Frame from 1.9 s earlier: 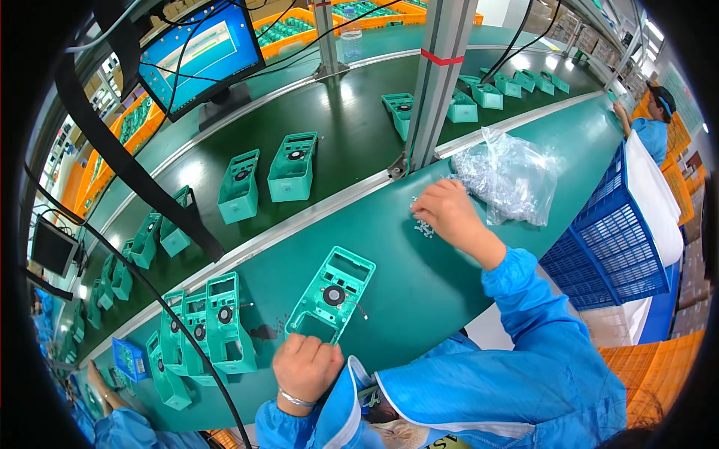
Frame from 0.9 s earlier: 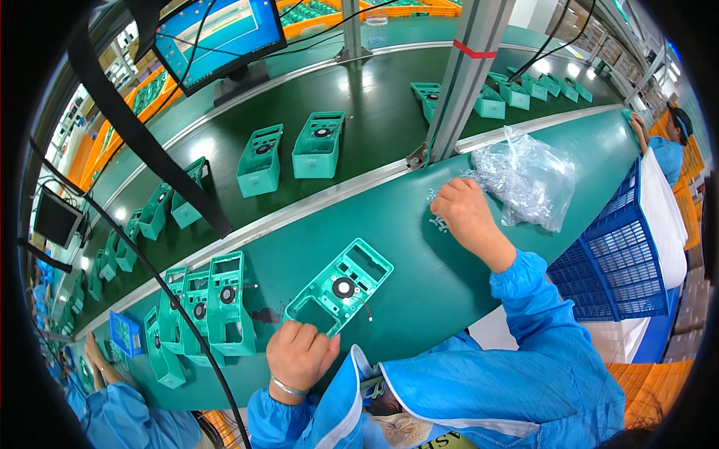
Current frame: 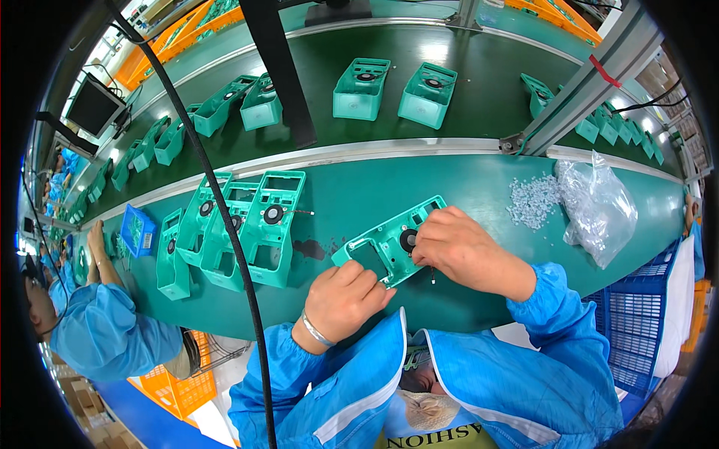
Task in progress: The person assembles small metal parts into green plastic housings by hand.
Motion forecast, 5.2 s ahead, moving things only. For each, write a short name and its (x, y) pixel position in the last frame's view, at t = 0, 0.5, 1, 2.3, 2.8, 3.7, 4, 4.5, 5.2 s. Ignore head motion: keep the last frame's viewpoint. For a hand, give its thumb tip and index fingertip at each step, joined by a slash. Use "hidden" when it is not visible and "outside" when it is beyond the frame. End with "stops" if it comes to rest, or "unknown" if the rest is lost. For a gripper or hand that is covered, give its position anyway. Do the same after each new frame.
green plastic housing with fan: (390, 244) (388, 245) (391, 247) (351, 89) (404, 94) stops
green plastic housing with fan: (362, 89) (362, 89) (362, 89) (437, 207) (428, 229) (408, 229) (402, 232) (403, 231) (402, 251)
left hand: (380, 295)/(375, 294) (382, 294)/(374, 296) (380, 295)/(374, 293) (351, 111)/(333, 118) (418, 258)/(409, 244) (398, 295)/(388, 287) (389, 299)/(382, 288) (397, 299)/(395, 288) (404, 306)/(400, 305)
right hand: (426, 265)/(424, 263) (424, 266)/(425, 262) (417, 265)/(418, 263) (438, 270)/(423, 240) (502, 224)/(505, 217) (504, 208)/(507, 207) (504, 215)/(506, 211) (512, 214)/(512, 213) (413, 215)/(412, 211)

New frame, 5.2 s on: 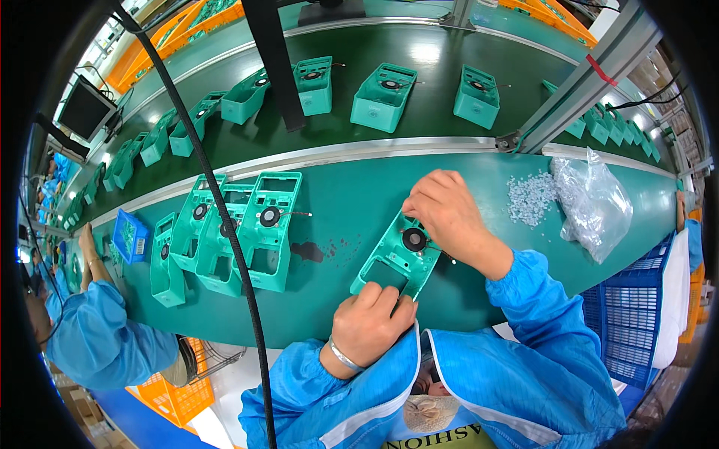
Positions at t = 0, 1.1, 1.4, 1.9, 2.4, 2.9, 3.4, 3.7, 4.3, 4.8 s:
green plastic housing with fan: (404, 251) (426, 239) (429, 237) (419, 240) (410, 241) (405, 244) (405, 247) (380, 221) (351, 102) (403, 98)
green plastic housing with fan: (313, 85) (313, 85) (313, 85) (313, 85) (313, 85) (313, 85) (313, 85) (313, 85) (433, 118) (438, 226)
left hand: (405, 306)/(402, 306) (393, 307)/(397, 302) (395, 305)/(394, 304) (398, 305)/(396, 305) (398, 310)/(395, 306) (396, 311)/(395, 306) (398, 310)/(394, 307) (375, 287)/(372, 286) (356, 133)/(340, 137) (418, 238)/(415, 223)
right hand: (412, 215)/(412, 211) (504, 210)/(505, 200) (503, 213)/(504, 209) (510, 209)/(510, 208) (441, 263)/(438, 258) (440, 264)/(440, 259) (437, 262)/(434, 257) (413, 146)/(406, 125) (443, 194)/(446, 151) (426, 297)/(426, 267)

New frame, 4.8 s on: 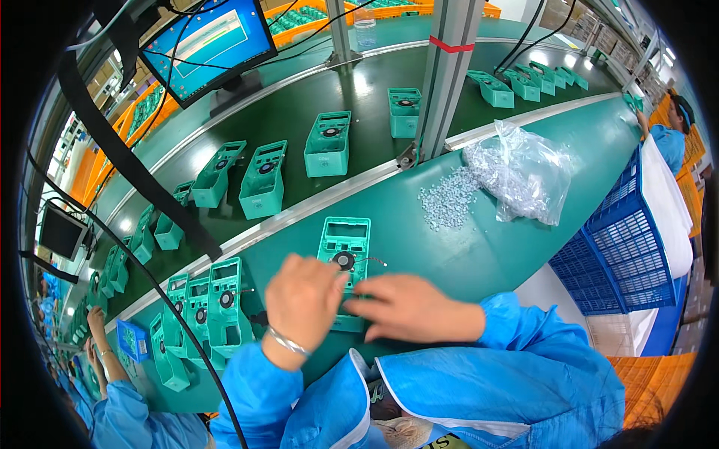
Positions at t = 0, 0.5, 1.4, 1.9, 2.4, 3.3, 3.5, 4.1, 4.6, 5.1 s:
green plastic housing with fan: (343, 269) (339, 270) (335, 292) (333, 298) (335, 295) (337, 293) (335, 294) stops
left hand: (340, 282)/(333, 271) (364, 326)/(353, 323) (356, 344)/(350, 343) (353, 350)/(346, 346) (350, 351)/(344, 348) (349, 348)/(341, 347) stops
right hand: (369, 330)/(353, 306) (418, 213)/(418, 211) (424, 215)/(423, 214) (365, 250)/(361, 247) (415, 209)/(415, 205) (432, 216)/(432, 216) (423, 220)/(423, 217) (352, 262)/(347, 261) (359, 268)/(345, 261) (363, 248)/(352, 241)

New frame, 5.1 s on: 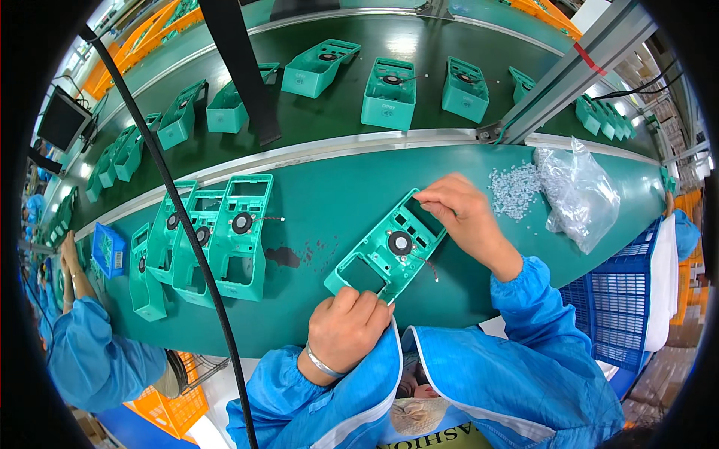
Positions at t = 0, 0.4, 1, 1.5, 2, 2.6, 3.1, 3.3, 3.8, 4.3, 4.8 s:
green plastic housing with fan: (390, 249) (372, 264) (337, 278) (340, 283) (347, 278) (343, 271) (342, 273) (343, 272) (346, 272) (343, 243) (327, 106)
green plastic housing with fan: (319, 67) (319, 67) (319, 67) (319, 67) (319, 67) (319, 67) (319, 67) (319, 67) (319, 67) (369, 54) (419, 126)
left hand: (381, 309)/(377, 310) (354, 326)/(352, 320) (326, 341)/(321, 338) (325, 343)/(323, 341) (333, 338)/(331, 332) (340, 326)/(337, 322) (344, 324)/(335, 325) (344, 322)/(335, 324) (344, 325)/(340, 322) (334, 307)/(331, 307) (324, 144)/(307, 151)
right hand: (424, 208)/(418, 197) (431, 207)/(431, 200) (406, 228)/(408, 225) (413, 231)/(410, 227) (422, 224)/(414, 220) (387, 285)/(381, 284) (390, 286)/(383, 283) (389, 282)/(382, 279) (381, 292)/(381, 286) (362, 103)/(360, 67) (419, 198)/(419, 141)

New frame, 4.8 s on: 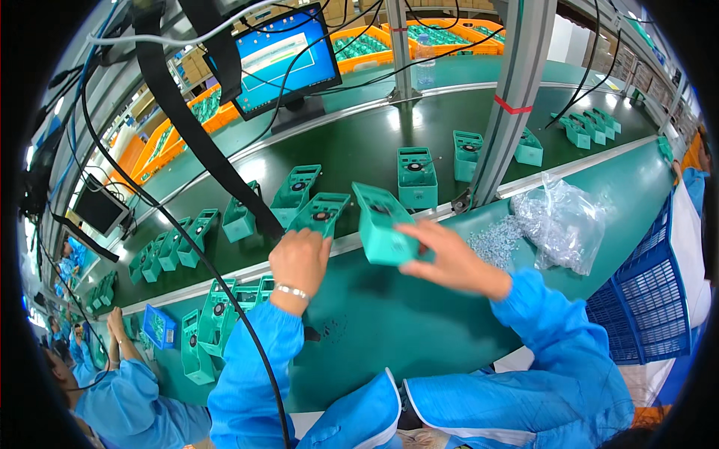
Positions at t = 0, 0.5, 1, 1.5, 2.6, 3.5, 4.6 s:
green plastic housing with fan: (319, 218) (404, 166) stops
green plastic housing with fan: (383, 222) (396, 305) (394, 313) (391, 307) (396, 317) (398, 330) (393, 329)
left hand: (328, 243)/(316, 250) (395, 186)/(378, 162) (422, 173)/(411, 156) (432, 345)/(414, 345) (401, 371)/(397, 366) (402, 383)/(403, 372) (386, 384)/(390, 375)
right hand: (405, 274)/(395, 229) (429, 352)/(403, 342) (461, 342)/(435, 330) (464, 249)/(467, 246) (461, 257)/(461, 254) (406, 306)/(399, 300) (419, 298)/(410, 289)

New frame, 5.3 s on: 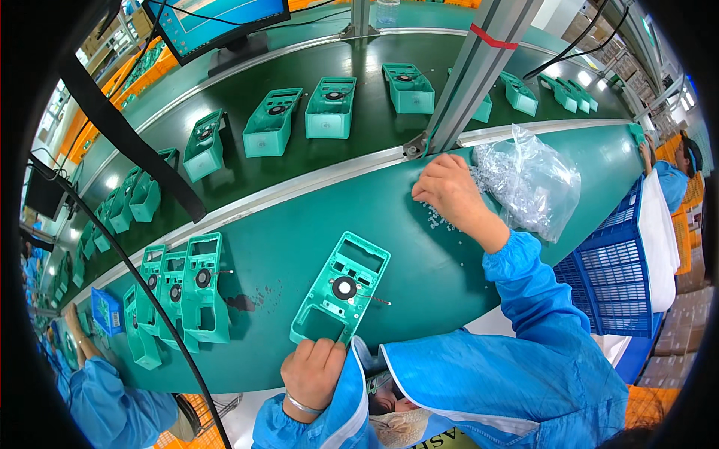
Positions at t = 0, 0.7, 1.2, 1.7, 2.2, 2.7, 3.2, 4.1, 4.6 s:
green plastic housing with fan: (340, 292) (340, 293) (335, 295) (329, 296) (330, 297) (311, 271) (273, 164) (303, 131) (303, 131)
green plastic housing with fan: (272, 121) (272, 121) (272, 121) (272, 121) (272, 121) (272, 121) (328, 133) (371, 255) (358, 272)
left hand: (338, 357)/(339, 346) (338, 357)/(338, 347) (342, 351)/(340, 344) (341, 351)/(341, 343) (341, 351)/(341, 343) (318, 320)/(316, 319) (291, 188)/(281, 195) (379, 306)/(368, 304) (360, 323)/(349, 329)
right hand: (419, 196)/(420, 193) (423, 193)/(423, 193) (370, 298)/(370, 295) (370, 299)/(366, 296) (364, 302)/(364, 302) (308, 202)/(290, 178) (343, 166)/(337, 131) (455, 240)/(457, 237) (458, 242)/(458, 240)

